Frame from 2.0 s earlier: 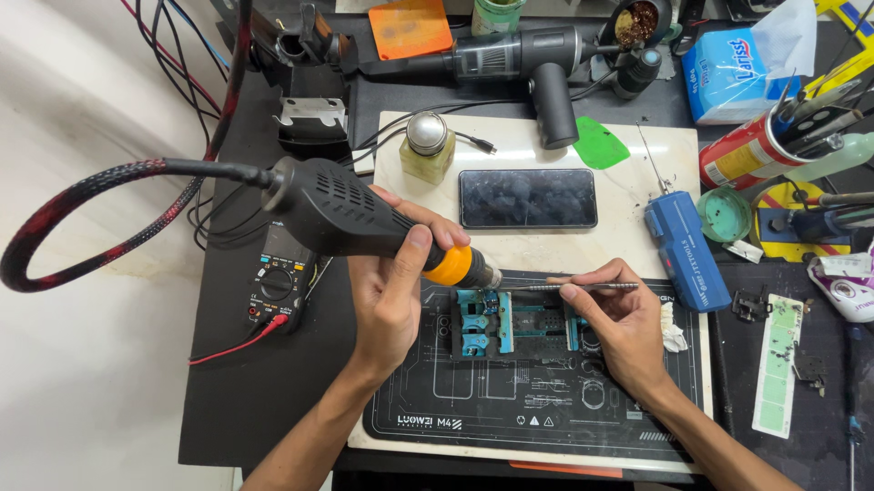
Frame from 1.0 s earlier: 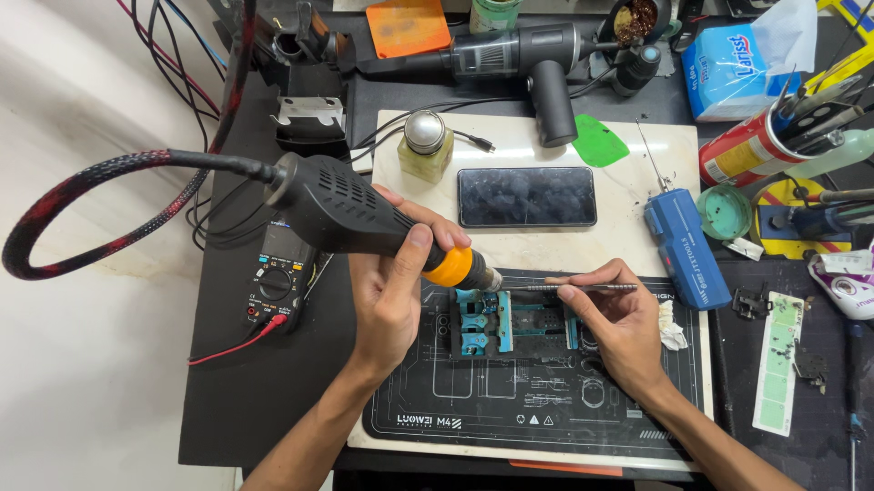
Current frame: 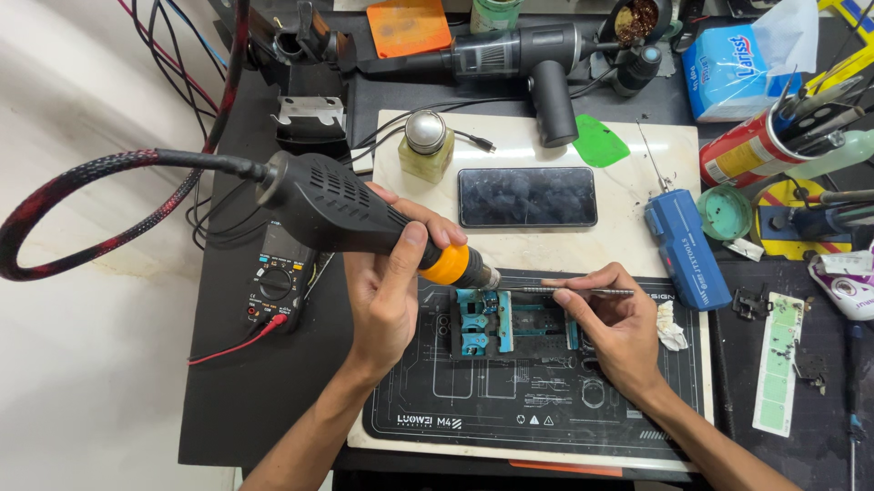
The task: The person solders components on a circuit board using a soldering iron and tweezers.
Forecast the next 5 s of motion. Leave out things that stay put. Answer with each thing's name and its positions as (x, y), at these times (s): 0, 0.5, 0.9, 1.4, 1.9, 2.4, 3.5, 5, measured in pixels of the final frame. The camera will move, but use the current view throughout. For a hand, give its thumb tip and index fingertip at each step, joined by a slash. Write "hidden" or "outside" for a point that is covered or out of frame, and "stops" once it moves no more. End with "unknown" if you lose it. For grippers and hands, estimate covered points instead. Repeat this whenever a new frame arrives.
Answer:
right hand: (564, 297)/(572, 290) (569, 294)/(577, 287) (568, 293)/(576, 286) (569, 293)/(577, 286) (570, 279)/(578, 269) (567, 278)/(573, 268) (572, 275)/(578, 269) (565, 281)/(574, 275)

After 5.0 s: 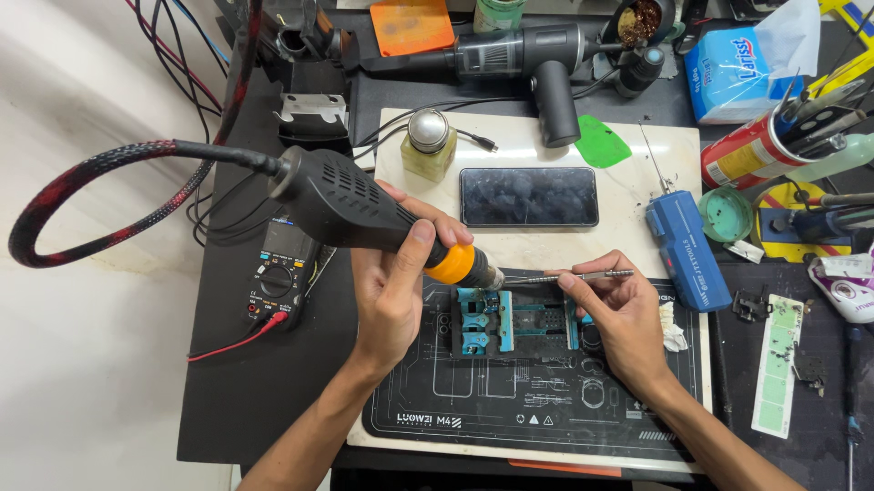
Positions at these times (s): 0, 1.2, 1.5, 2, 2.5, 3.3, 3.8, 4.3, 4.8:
black hot air gun with orange collar: (377, 215) (376, 216) (377, 216) (369, 213) (370, 213) (366, 214) (196, 192) (24, 42) outside
left hand: (423, 225)/(412, 193) (423, 228)/(411, 193) (421, 227)/(409, 192) (416, 225)/(402, 191) (417, 225)/(402, 191) (414, 224)/(399, 190) (274, 191)/(248, 157) (80, 9)/outside outside

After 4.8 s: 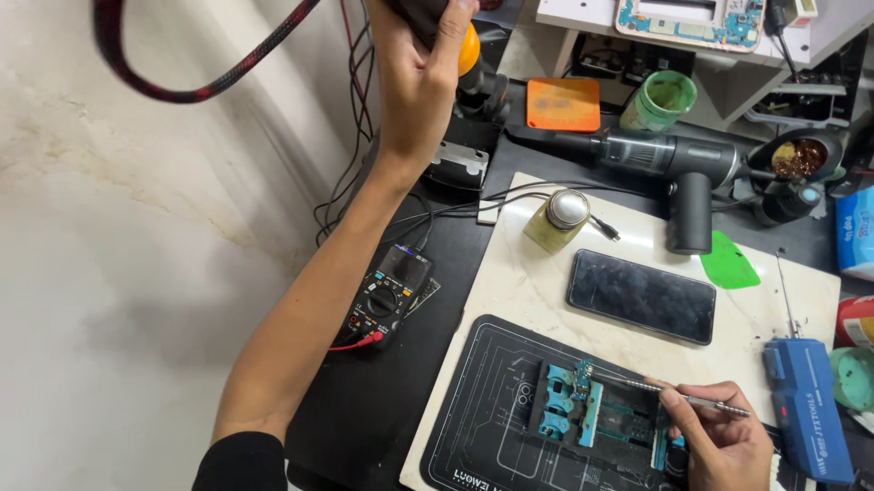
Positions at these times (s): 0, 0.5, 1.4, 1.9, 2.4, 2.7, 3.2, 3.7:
black hot air gun with orange collar: (434, 16) (475, 34) (502, 87) stops
left hand: outside (503, 42)/(472, 19) (527, 234)/(506, 192) (576, 329)/(588, 320) (574, 331)/(588, 316) (572, 335)/(586, 322) (571, 342)/(588, 326) (571, 346)/(591, 329)

